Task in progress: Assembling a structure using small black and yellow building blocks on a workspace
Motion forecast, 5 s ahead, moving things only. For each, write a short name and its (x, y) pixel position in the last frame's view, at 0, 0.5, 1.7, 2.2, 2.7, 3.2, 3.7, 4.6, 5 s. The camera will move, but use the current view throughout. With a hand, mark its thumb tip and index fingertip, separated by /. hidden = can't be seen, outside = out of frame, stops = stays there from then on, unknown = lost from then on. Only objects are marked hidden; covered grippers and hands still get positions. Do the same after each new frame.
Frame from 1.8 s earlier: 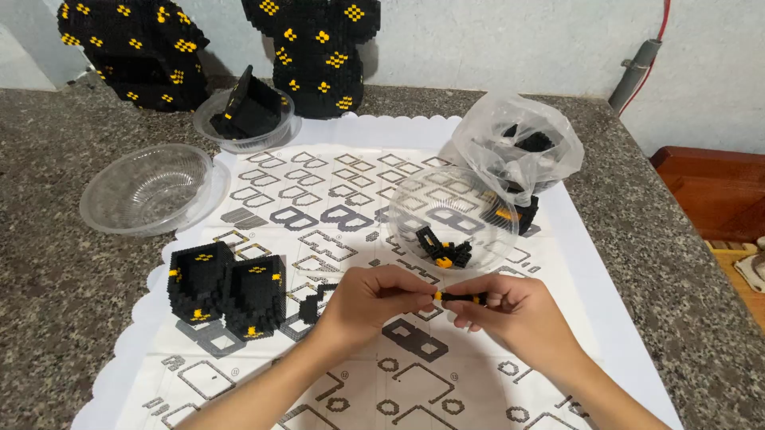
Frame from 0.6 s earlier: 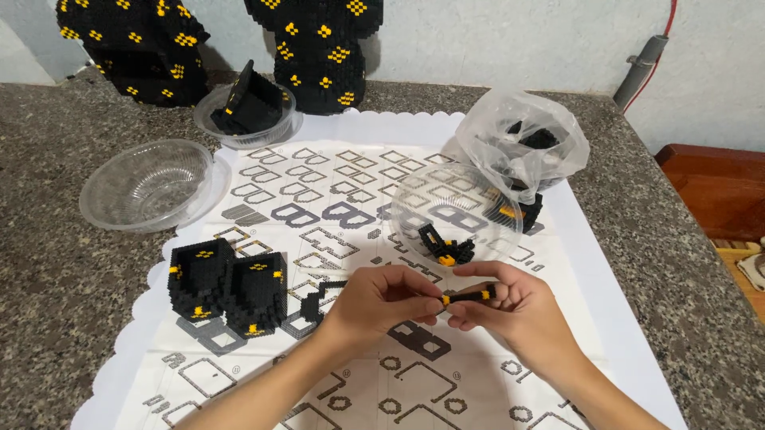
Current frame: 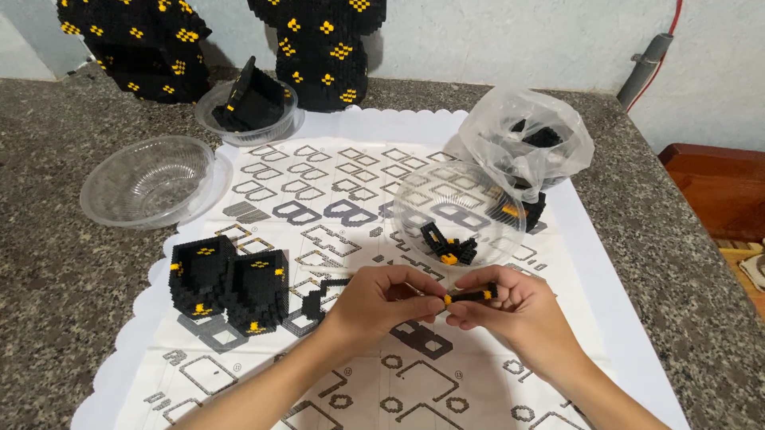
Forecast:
right hand: (456, 309)/(456, 286) (456, 305)/(458, 285) (456, 309)/(458, 290) (456, 309)/(458, 291) (450, 311)/(452, 298) (452, 312)/(456, 301) (445, 312)/(451, 301) (445, 312)/(452, 306) (447, 313)/(454, 308)

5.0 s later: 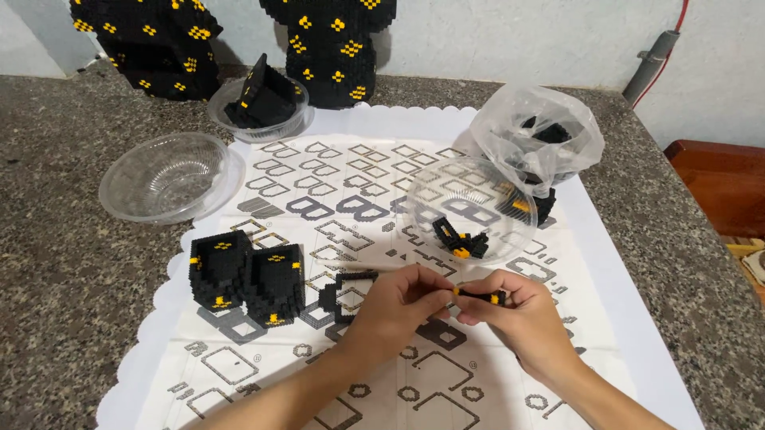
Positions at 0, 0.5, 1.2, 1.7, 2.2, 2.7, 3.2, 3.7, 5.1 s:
right hand: (461, 305)/(468, 300) (462, 313)/(463, 305) (462, 313)/(462, 305) (462, 314)/(463, 307) (466, 303)/(464, 281) (464, 304)/(461, 270) (468, 301)/(460, 270) (472, 300)/(463, 272) (468, 299)/(464, 278)

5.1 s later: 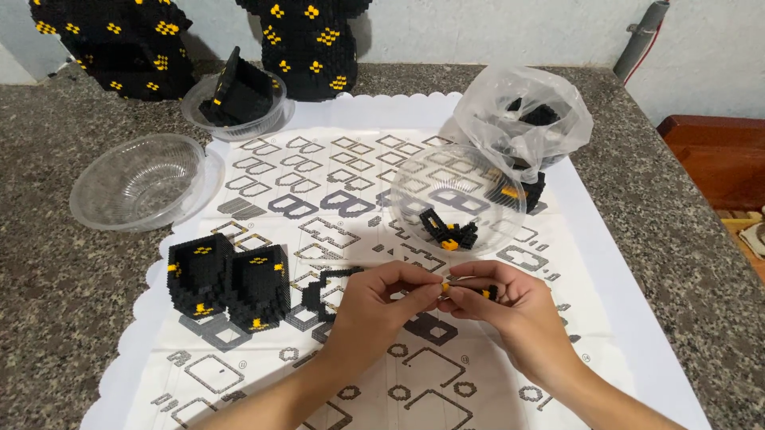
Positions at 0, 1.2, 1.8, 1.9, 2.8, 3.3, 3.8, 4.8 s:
small white plastic hammer: (355, 260) (355, 260) (355, 260) (355, 260) (355, 260) (355, 260) (355, 260) (439, 295)
left hand: (436, 289)/(439, 283) (438, 298)/(436, 295) (429, 288)/(429, 277) (430, 290)/(430, 280) (431, 291)/(433, 279) (433, 292)/(435, 279) (433, 293)/(437, 283) (424, 300)/(436, 296)

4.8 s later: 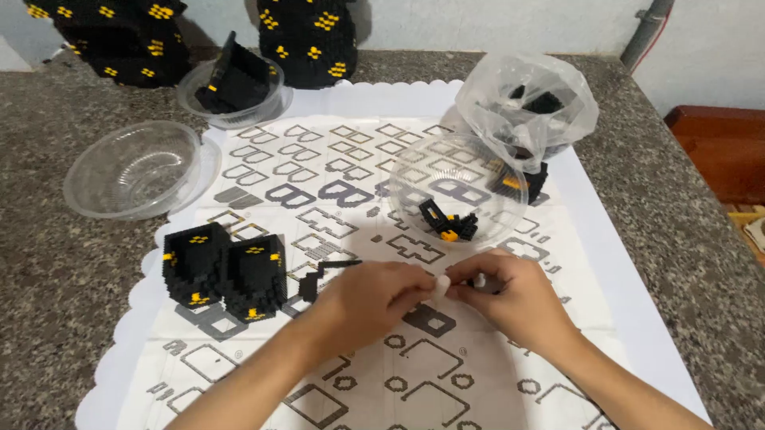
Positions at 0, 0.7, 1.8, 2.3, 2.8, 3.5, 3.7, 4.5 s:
left hand: (422, 291)/(434, 288) (421, 286)/(433, 279) (438, 291)/(450, 284) (440, 275)/(441, 291) (438, 283)/(441, 308) (426, 287)/(441, 290) (421, 282)/(435, 278) (395, 249)/(401, 213)

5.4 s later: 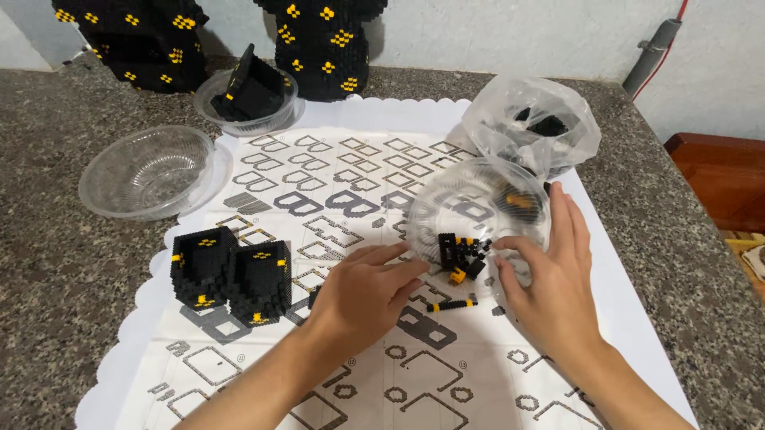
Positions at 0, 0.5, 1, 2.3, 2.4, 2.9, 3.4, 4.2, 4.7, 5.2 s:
black and yellow block strip: (452, 305) (452, 305) (452, 305) (452, 305) (452, 305) (456, 302) (446, 298) (460, 283) stops
clear plastic bowl of loose blocks: (478, 223) (482, 223) (483, 221) (457, 200) stops
left hand: (413, 280)/(426, 263) (417, 281)/(431, 267) (416, 278)/(426, 253) (437, 279)/(439, 273) (429, 277)/(430, 271) (429, 298)/(436, 300) (421, 292)/(429, 291) (434, 283)/(436, 276) (430, 289)/(435, 283) (435, 297)/(440, 289)
right hand: (502, 261)/(498, 251) (493, 262)/(483, 254) (506, 248)/(504, 241) (456, 293)/(435, 285) (453, 298)/(444, 293) (458, 306)/(450, 278) (455, 315)/(453, 263) (451, 295)/(443, 294) stops

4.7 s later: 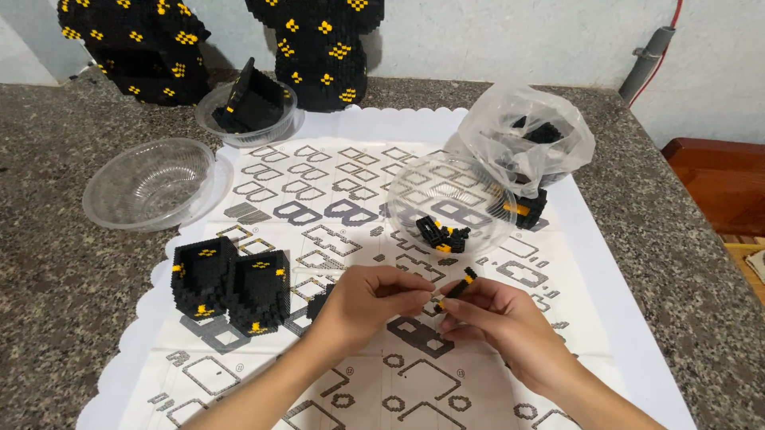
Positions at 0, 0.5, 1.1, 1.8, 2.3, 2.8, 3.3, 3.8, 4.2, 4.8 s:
black and yellow block strip: (457, 290) (453, 292) (452, 292) (453, 293) (453, 294) (453, 294) (453, 294) (450, 295) (445, 312) (446, 312)
left hand: (426, 296)/(431, 290) (431, 304)/(436, 296) (430, 310)/(437, 303) (431, 310)/(436, 302) (431, 311)/(436, 303) (430, 313)/(435, 306) (433, 313)/(434, 307) (427, 310)/(431, 305) (408, 296)/(410, 281) (389, 275)/(398, 275)
right hand: (446, 305)/(438, 299) (445, 308)/(435, 300) (445, 309)/(438, 305) (445, 310)/(438, 306) (444, 310)/(442, 307) (444, 310)/(439, 308) (444, 312)/(440, 308) (446, 310)/(442, 286) (454, 305)/(458, 300) (454, 303)/(453, 298)

